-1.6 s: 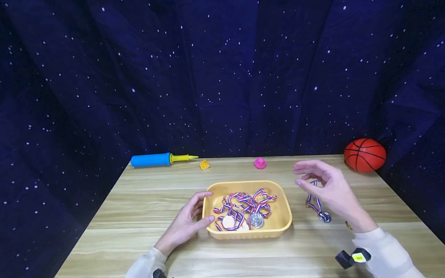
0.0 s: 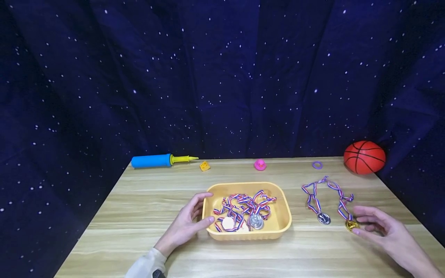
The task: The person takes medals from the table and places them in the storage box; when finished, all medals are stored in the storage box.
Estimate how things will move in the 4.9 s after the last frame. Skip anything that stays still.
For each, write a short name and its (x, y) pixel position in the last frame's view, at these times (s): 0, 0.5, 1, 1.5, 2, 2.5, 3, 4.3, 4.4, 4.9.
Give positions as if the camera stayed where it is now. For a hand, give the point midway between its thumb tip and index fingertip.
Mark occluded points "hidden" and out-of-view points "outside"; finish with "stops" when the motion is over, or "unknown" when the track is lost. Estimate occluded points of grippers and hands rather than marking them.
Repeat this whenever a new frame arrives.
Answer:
gold medal with striped ribbon: (353, 226) (353, 226) (353, 226) (354, 228) (357, 223) (354, 208) (359, 166) (274, 175) (271, 183) (263, 208)
right hand: (346, 216) (343, 220) (341, 224) (341, 223) (345, 217) (346, 203) (351, 164) (270, 171) (267, 179) (258, 201)

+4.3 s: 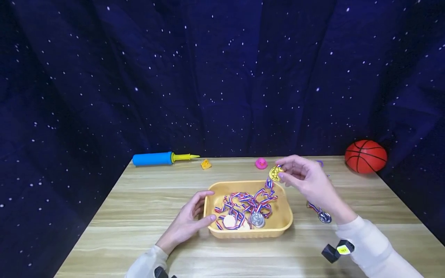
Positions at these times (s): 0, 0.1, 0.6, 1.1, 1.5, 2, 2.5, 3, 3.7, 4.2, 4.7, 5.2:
gold medal with striped ribbon: (276, 174) (273, 182) (264, 207) (270, 226) stops
silver medal with striped ribbon: (325, 218) (325, 218) (325, 218) (325, 218) (325, 218) (325, 218) (325, 218) (325, 218) (327, 215) (328, 209) (327, 200) (327, 174)
right hand: (272, 170) (268, 178) (259, 199) (258, 204) (269, 184) (304, 169) (319, 187) (316, 205) (315, 212) (320, 204) (321, 197) (320, 172)

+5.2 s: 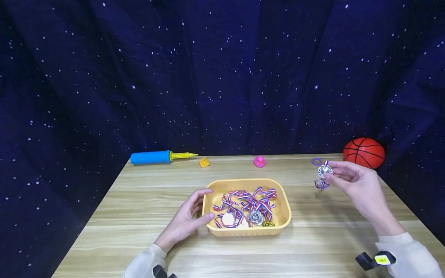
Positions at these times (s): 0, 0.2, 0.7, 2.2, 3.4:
silver medal with striped ribbon: (325, 172) (321, 164) (312, 147) (244, 171) (244, 214)
right hand: (318, 170) (314, 162) (306, 146) (241, 166) (242, 206)

